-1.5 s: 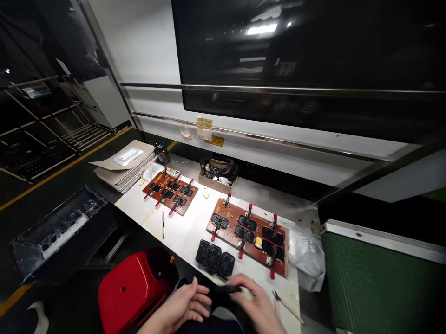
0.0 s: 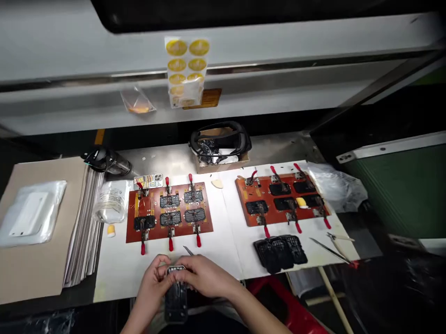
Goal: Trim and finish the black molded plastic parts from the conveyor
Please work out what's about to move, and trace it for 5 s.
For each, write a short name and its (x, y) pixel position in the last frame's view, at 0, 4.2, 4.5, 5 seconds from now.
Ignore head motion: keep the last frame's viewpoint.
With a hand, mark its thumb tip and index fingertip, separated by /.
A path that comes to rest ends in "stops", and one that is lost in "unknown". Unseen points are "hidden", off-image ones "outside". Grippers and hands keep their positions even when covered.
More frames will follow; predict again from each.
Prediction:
black molded plastic case: (176, 293) (146, 208) stops
left hand: (177, 266)/(174, 263) (186, 267)/(189, 257) (191, 224)/(195, 213) (191, 222)/(195, 212)
right hand: (177, 271)/(175, 270) (198, 279)/(197, 280) (200, 243)/(200, 244) (197, 247)/(199, 255)

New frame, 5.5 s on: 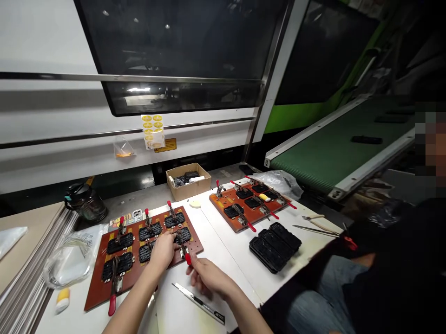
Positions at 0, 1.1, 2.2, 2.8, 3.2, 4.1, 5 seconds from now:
black molded plastic case: (180, 237) hidden hidden hidden outside outside outside
silver utility knife: (200, 303) (200, 303) (200, 303) (175, 285) outside outside outside
right hand: (192, 248)/(190, 273) (279, 252)/(245, 237) (275, 260)/(243, 249) (216, 286)/(206, 303) outside outside outside

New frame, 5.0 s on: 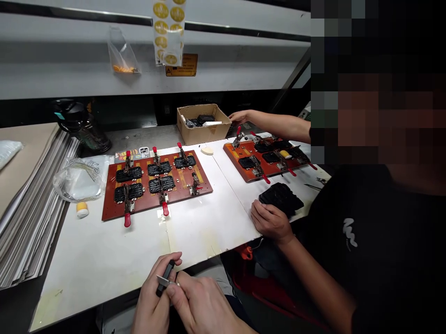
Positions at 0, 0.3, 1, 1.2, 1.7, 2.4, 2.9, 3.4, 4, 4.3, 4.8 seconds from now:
silver utility knife: (166, 283) (167, 282) (171, 274) (172, 273) (182, 265) (188, 245) (173, 272) (205, 243) (166, 284) (164, 287) (163, 281)
left hand: (174, 271)/(179, 255) (175, 271)/(179, 256) (173, 269)/(179, 256) (174, 268)/(179, 255) (177, 267)/(181, 254) (174, 269)/(177, 255) (175, 275)/(181, 276) (178, 268)/(182, 255) (172, 265)/(177, 254) stops
right hand: (171, 286)/(174, 293) (172, 284)/(175, 290) (174, 275)/(178, 287) (175, 276)/(179, 288) (186, 262)/(192, 282) (187, 251)/(191, 267) (174, 276)/(166, 278) (191, 247)/(192, 239) (173, 282)/(179, 297) (169, 287)/(170, 293) (167, 282)/(172, 292)

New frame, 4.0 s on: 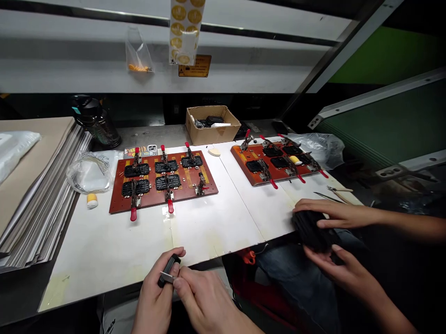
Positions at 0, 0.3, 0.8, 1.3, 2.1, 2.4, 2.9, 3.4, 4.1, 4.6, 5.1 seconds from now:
black molded plastic case: (169, 270) (170, 270) (169, 268) (166, 269) (168, 270) (167, 271) (168, 267) (175, 265) (180, 271) (185, 266) (177, 251)
silver utility knife: (170, 279) (168, 282) (167, 276) (164, 278) (191, 251) (196, 245) (198, 253) (202, 254) (198, 254) (199, 250) (209, 248)
left hand: (177, 261)/(182, 251) (179, 262)/(183, 252) (179, 261)/(181, 254) (178, 261)/(180, 254) (176, 263)/(177, 251) (177, 262)/(178, 251) (180, 260)/(184, 253) (168, 254)/(172, 243) (169, 265)/(178, 254) (157, 266)/(167, 245) (169, 251)/(169, 252)
right hand: (178, 277)/(182, 293) (174, 282)/(174, 288) (171, 277)/(175, 288) (170, 277)/(173, 287) (176, 260)/(177, 253) (185, 245)/(191, 260) (184, 254)/(183, 243) (184, 257)/(190, 260) (190, 263)/(192, 263) (191, 261)/(195, 261) (191, 248)/(192, 244)

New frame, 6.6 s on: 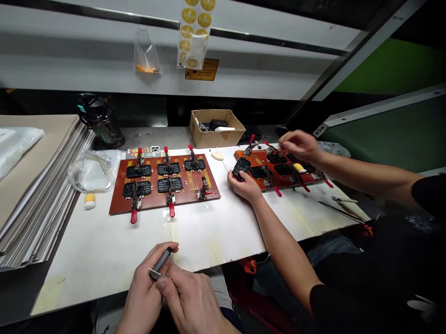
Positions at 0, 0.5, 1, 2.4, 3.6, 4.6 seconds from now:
black molded plastic case: (160, 263) (160, 263) (159, 265) (172, 263) (164, 242) (166, 244)
silver utility knife: (158, 276) (163, 267) (163, 265) (205, 244) (229, 224) (222, 231)
small yellow and white polishing tool: (90, 200) (90, 200) (90, 200) (90, 200) hidden (181, 246)
left hand: (171, 259)/(176, 247) (170, 264)/(174, 248) (170, 263)/(173, 249) (161, 274)/(186, 253) unknown
right hand: (162, 277)/(168, 290) (167, 269)/(174, 285) (168, 266)/(175, 284) (195, 230)/(194, 228) (232, 229)/(229, 216) (181, 250)/(179, 241)

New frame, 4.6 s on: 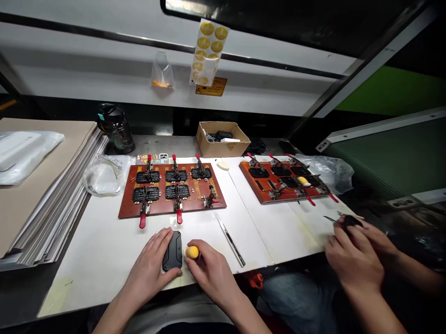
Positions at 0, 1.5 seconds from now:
small yellow and white polishing tool: (192, 252) (196, 237)
right hand: (189, 257)/(188, 248) (192, 241)/(193, 232)

